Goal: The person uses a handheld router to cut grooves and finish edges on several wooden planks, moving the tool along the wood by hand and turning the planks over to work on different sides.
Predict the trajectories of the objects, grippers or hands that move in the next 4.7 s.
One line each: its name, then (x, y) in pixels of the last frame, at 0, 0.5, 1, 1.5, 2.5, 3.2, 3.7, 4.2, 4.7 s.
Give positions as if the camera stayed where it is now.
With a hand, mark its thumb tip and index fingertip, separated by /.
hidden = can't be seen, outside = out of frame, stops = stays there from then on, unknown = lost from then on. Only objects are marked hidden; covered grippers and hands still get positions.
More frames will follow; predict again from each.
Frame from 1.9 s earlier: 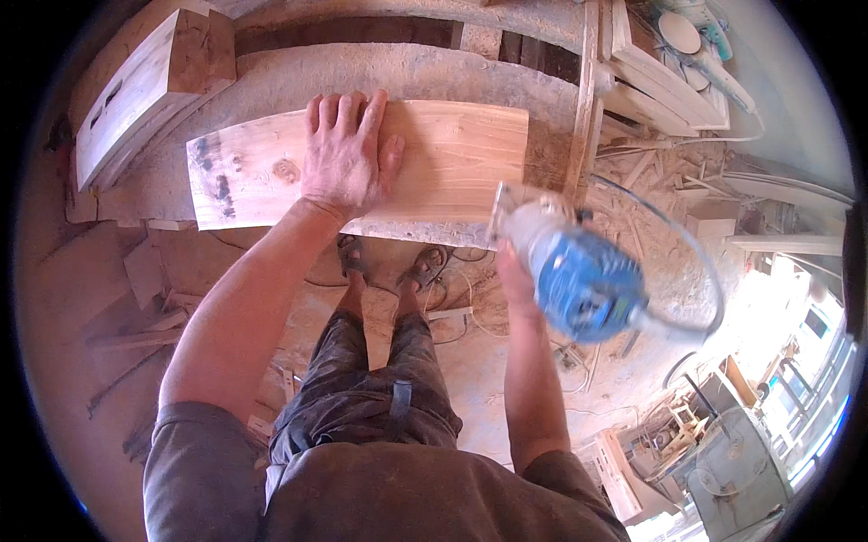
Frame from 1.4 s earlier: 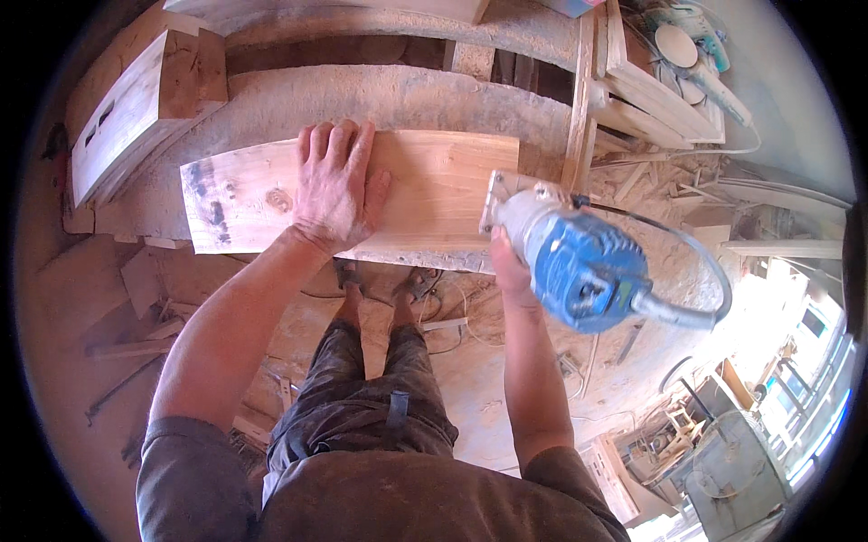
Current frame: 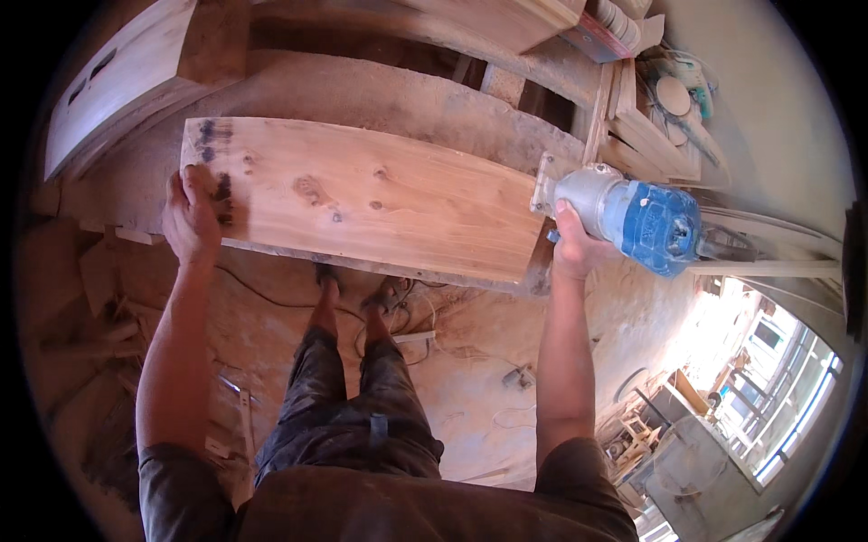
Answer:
blue and silver corded handheld router: (624, 214) (623, 208) (595, 199) (457, 130) (197, 131) (474, 333) (321, 320) (281, 324) (261, 329)
thick wooden plank with long groove, two slots and dark stains: (373, 198) (365, 199) (359, 203) (348, 191) (348, 184) (388, 173) (405, 191) stops
left hand: (187, 168)/(195, 174) (187, 168)/(193, 178) (193, 172)/(198, 172) (208, 177)/(210, 172) (221, 216)/(227, 199) (258, 187)/(234, 145) (308, 148)/(304, 152) (302, 146)/(296, 149) (307, 144)/(300, 146)
right hand: (563, 202)/(614, 184) (557, 204)/(607, 171) (523, 197)/(570, 163) (383, 158)/(418, 95) (178, 196)/(185, 127) (408, 301)/(481, 299) (278, 271)/(306, 269) (262, 273)/(287, 272) (247, 268)/(280, 278)

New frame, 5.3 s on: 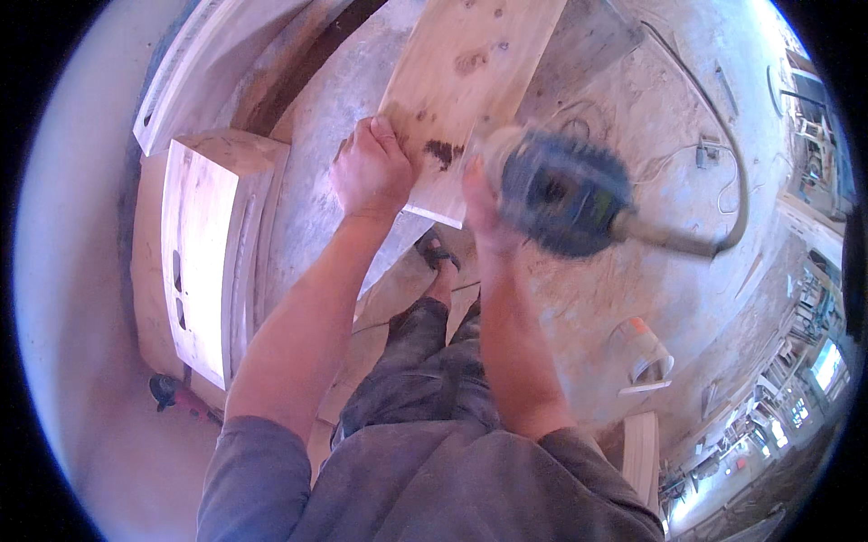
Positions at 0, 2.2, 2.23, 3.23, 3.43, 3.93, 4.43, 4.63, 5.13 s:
blue and silver corded handheld router: (553, 184) (705, 156) (706, 159) (724, 17) (705, 16) (689, 16) outside outside outside
thick wooden plank with long groove, two slots and dark stains: (472, 68) (490, 19) (497, 20) (508, 63) (507, 59) (510, 60) (512, 58) (509, 61) (505, 61)
left hand: (380, 120)/(379, 133) (530, 55)/outside (535, 62)/outside (522, 67)/outside (526, 65)/(502, 3) (530, 75)/(503, 11) (529, 73)/(502, 9) (526, 73)/(498, 10) (532, 69)/(503, 11)
right hand: (459, 158)/(506, 131) (680, 153)/(700, 156) (679, 156)/(699, 159) (676, 18)/outside (655, 30)/outside (622, 29)/outside outside (645, 13)/outside outside

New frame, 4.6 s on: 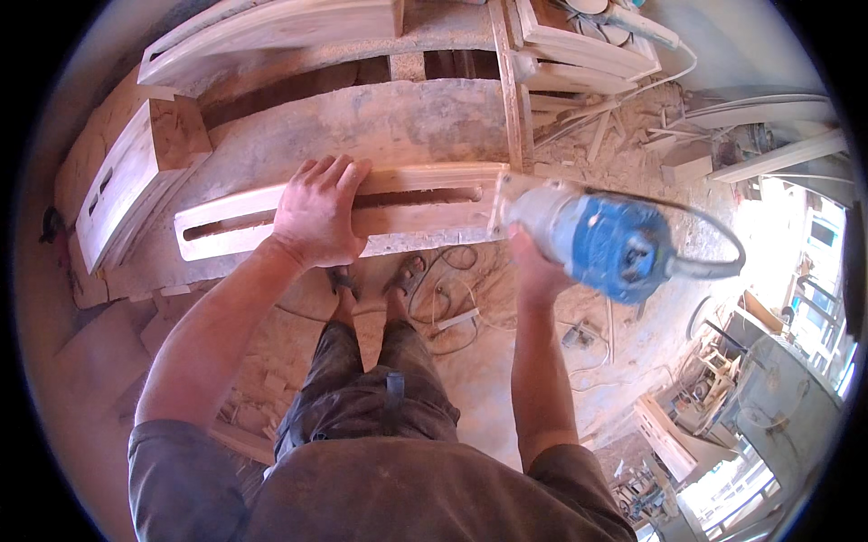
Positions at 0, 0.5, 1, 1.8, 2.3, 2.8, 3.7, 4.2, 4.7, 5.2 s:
blue and silver corded handheld router: (590, 234) (583, 187) (610, 215) (139, 221) (147, 217) (221, 254) (499, 416) (437, 382) (335, 320) (247, 348)
thick wooden plank with long groove, two slots and dark stains: (343, 210) (341, 208) (330, 204) (308, 204) (307, 199) (307, 214) (334, 201) (340, 186) (324, 204) (330, 202)
left hand: (355, 223)/(366, 167) (362, 222)/(372, 168) (403, 239)/(408, 168) (304, 236)/(324, 209) (304, 229)/(325, 200) (305, 230)/(323, 197) (254, 248)/(260, 182) (262, 236)/(254, 187) (280, 215)/(276, 171) (279, 205)/(279, 166)
right hand: (510, 225)/(572, 201) (504, 177)/(566, 159) (526, 202)/(597, 170) (149, 245)/(138, 190) (158, 241)/(146, 190) (224, 284)/(213, 238) (448, 401)/(510, 387) (391, 378)/(419, 372) (280, 290)/(318, 284) (276, 328)/(266, 310)

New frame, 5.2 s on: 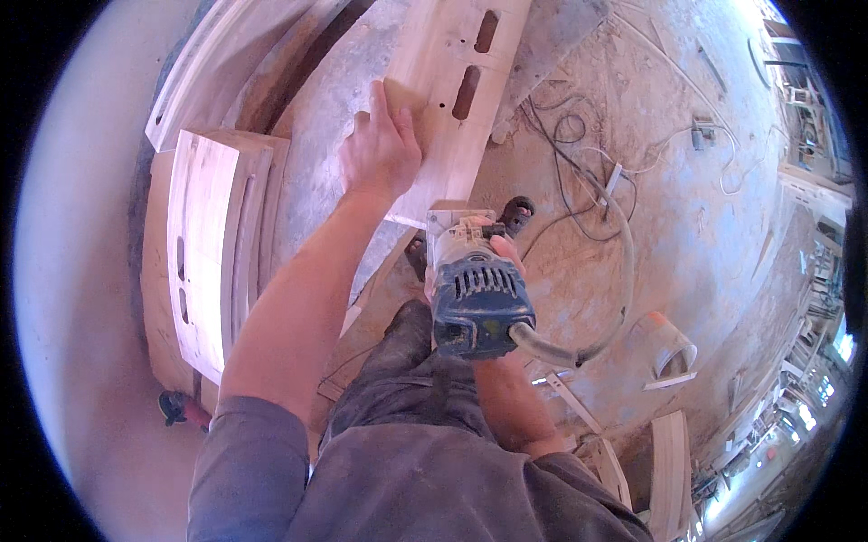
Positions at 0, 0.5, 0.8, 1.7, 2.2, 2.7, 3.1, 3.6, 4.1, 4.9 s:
blue and silver corded handheld router: (475, 291) (521, 199) (564, 86) outside (680, 21) (644, 24) (666, 67) (658, 47) outside outside
thick wooden plank with long groove, two slots and dark stains: (450, 70) (447, 71) (451, 73) (455, 63) (466, 68) (479, 57) (485, 53) (488, 55) (480, 59) (468, 119)
left hand: (402, 111)/(372, 86) (405, 121)/(373, 96) (406, 124)/(374, 100) (404, 139)/(374, 110) (442, 75)/(415, 49) (474, 38)/(446, 14) (477, 44)/(447, 16) (479, 46)/(449, 20) (481, 46)/(449, 20) (331, 205)/(312, 220)
right hand: (494, 237)/(468, 227) (457, 176)/(484, 145) (483, 89)/(519, 57) outside (635, 26)/(665, 15) (596, 46)/(604, 15) (612, 75)/(615, 32) (605, 55)/(604, 11) outside outside

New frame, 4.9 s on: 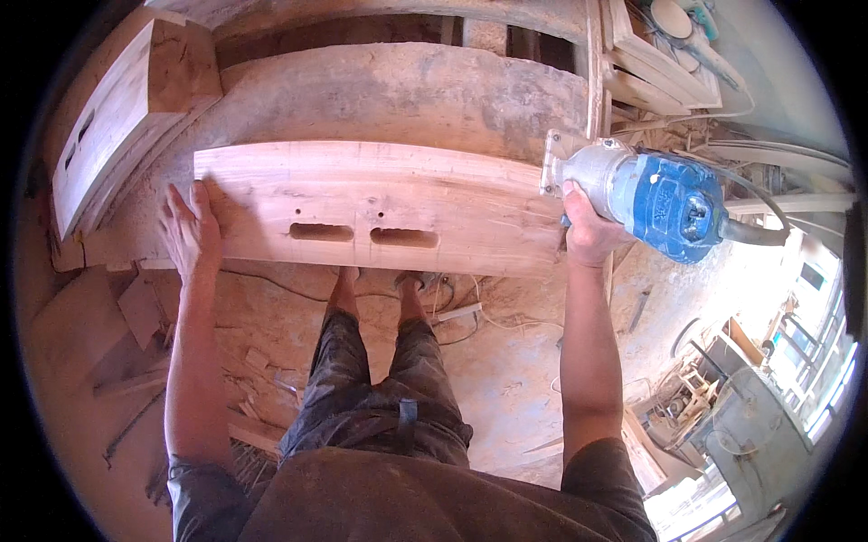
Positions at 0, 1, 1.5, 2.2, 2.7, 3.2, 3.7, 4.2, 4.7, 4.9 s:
blue and silver corded handheld router: (637, 194) (352, 141) (254, 156) (677, 238) (620, 296) (585, 295) (629, 230) (618, 222) (587, 218) (665, 240)
thick wooden plank with long groove, two slots and dark stains: (369, 207) (307, 202) (310, 194) (377, 206) (383, 206) (390, 204) (386, 205) (383, 204) (366, 222) (388, 208)
left hand: (205, 185)/(188, 177) (216, 197)/(229, 191) (203, 217)/(230, 211) (213, 207)/(234, 210) (312, 149)/(299, 121) (333, 153)/(329, 141) (336, 153)/(331, 143) (332, 153)/(330, 134) (378, 180)/(359, 128) (418, 198)/(401, 166)
right hand: (566, 184)/(613, 161) (296, 172)/(307, 108) (230, 187)/(219, 151) (616, 200)/(687, 205) (564, 268)/(619, 267) (525, 246)/(562, 233) (552, 209)/(613, 177) (548, 204)/(605, 154) (512, 208)/(573, 164) (599, 225)/(654, 207)

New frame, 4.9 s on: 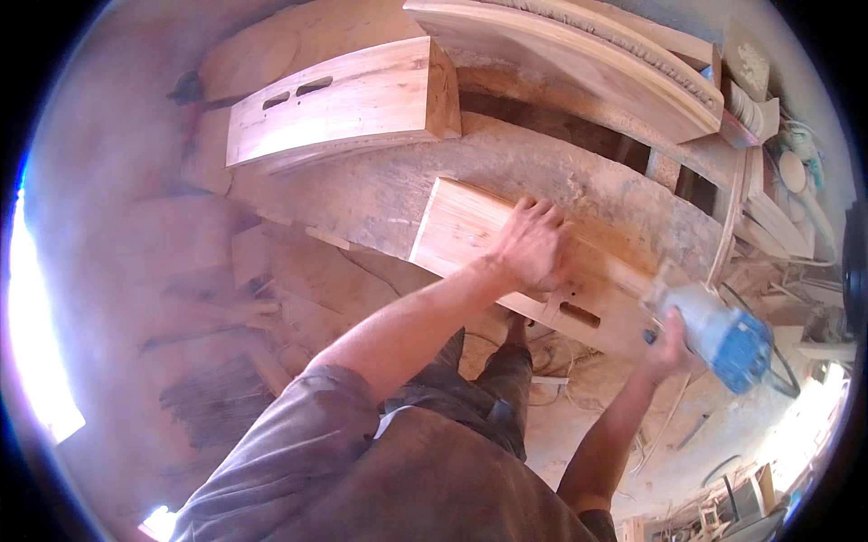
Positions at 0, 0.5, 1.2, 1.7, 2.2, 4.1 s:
blue and silver corded handheld router: (715, 332) (685, 470) (710, 471) (662, 437) (636, 435) (439, 446)
thick wooden plank with long groove, two slots and dark stains: (545, 264) (556, 273) (552, 267) (547, 271) (555, 248) (547, 181)
left hand: (567, 264)/(561, 238) (569, 309)/(601, 262) (568, 302)/(579, 266) (520, 289)/(520, 270) (501, 256)/(507, 242) (516, 182)/(538, 159)
right hand: (675, 312)/(714, 307) (664, 447)/(692, 449) (694, 445)/(710, 434) (635, 416)/(663, 417) (620, 418)/(638, 423) (427, 430)/(444, 440)

